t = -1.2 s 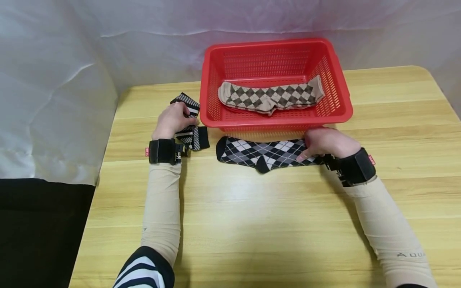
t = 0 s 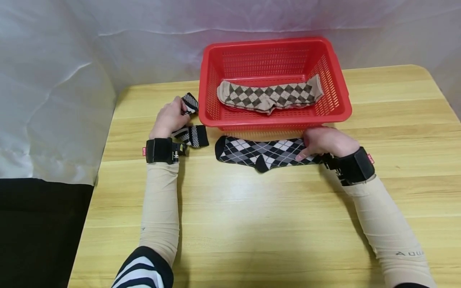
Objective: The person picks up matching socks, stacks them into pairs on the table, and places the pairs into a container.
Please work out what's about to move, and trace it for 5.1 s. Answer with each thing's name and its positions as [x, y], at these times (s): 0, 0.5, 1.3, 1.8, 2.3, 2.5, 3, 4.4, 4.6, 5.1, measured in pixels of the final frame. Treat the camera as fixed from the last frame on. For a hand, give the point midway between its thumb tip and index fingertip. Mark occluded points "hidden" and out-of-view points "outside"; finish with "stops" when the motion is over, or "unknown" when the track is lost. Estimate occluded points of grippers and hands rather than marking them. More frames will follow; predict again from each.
black and white striped sock: [184, 121] [184, 121] [184, 120] [182, 114] [176, 98] [175, 92] [210, 104] [255, 159] [256, 161] [263, 155]
left hand: [182, 115] [187, 116] [182, 112] [179, 100] [171, 78] [167, 71] [202, 85] [273, 128] [265, 141] [250, 144]
right hand: [299, 153] [298, 152] [299, 153] [299, 153] [298, 154] [298, 157] [269, 149] [259, 149] [256, 151] [261, 146]

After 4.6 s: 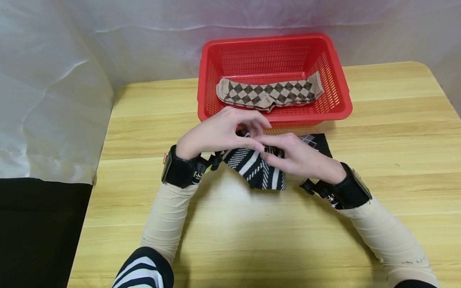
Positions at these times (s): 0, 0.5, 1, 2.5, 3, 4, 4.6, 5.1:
black and white striped sock: [255, 160] [262, 154] [264, 155] stops
left hand: [264, 139] [249, 143] [241, 140] [237, 148] [242, 141] stops
right hand: [255, 150] [260, 144] [270, 143] [279, 152] [281, 150] [292, 147] [296, 142] [296, 135]

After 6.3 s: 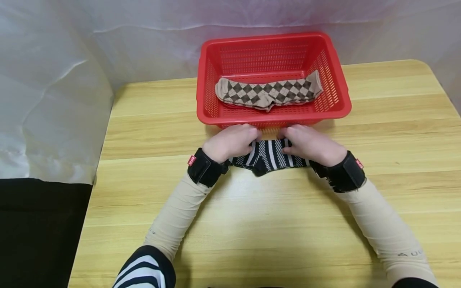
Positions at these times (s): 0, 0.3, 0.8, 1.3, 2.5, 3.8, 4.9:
left hand: [251, 144] [252, 145] [248, 148] [245, 151] [237, 154] [229, 150] [230, 150]
right hand: [278, 146] [273, 147] [273, 149] [277, 150] [277, 151] [297, 146] [306, 146]

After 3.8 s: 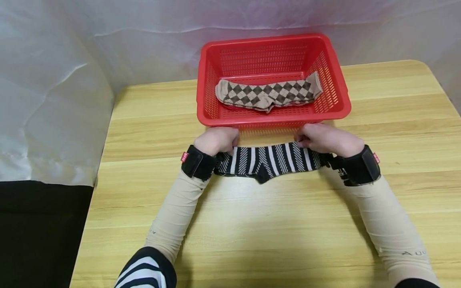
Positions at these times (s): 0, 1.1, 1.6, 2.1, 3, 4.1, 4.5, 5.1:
black and white striped sock: [266, 162] [266, 162] [266, 162] [266, 162] [266, 166] [266, 170] stops
left hand: [229, 151] [231, 151] [231, 152] [231, 151] [251, 156] [254, 160] stops
right hand: [297, 146] [306, 147] [305, 144] [306, 148] [271, 153] [266, 157] stops

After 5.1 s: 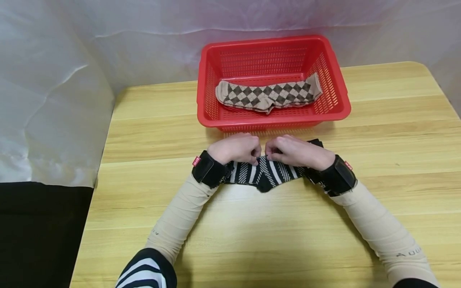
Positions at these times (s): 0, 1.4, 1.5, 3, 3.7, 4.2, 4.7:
black and white striped sock: [267, 172] [266, 166] [265, 161] [264, 157] stops
left hand: [252, 164] [252, 157] [252, 150] [245, 163] [243, 162] [238, 161] [235, 163]
right hand: [267, 158] [269, 154] [271, 150] [273, 169] [279, 169] [291, 164] [294, 162]

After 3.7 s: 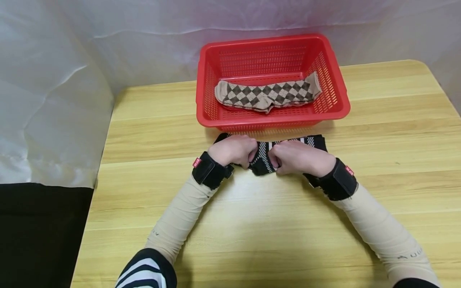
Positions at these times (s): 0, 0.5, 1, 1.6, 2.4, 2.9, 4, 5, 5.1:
left hand: [242, 162] [237, 161] [234, 163] [237, 157] [236, 150] [238, 143] [255, 151] [261, 147] [260, 150]
right hand: [278, 169] [291, 164] [294, 161] [300, 159] [290, 160] [291, 160] [274, 148] [268, 152] [269, 154]

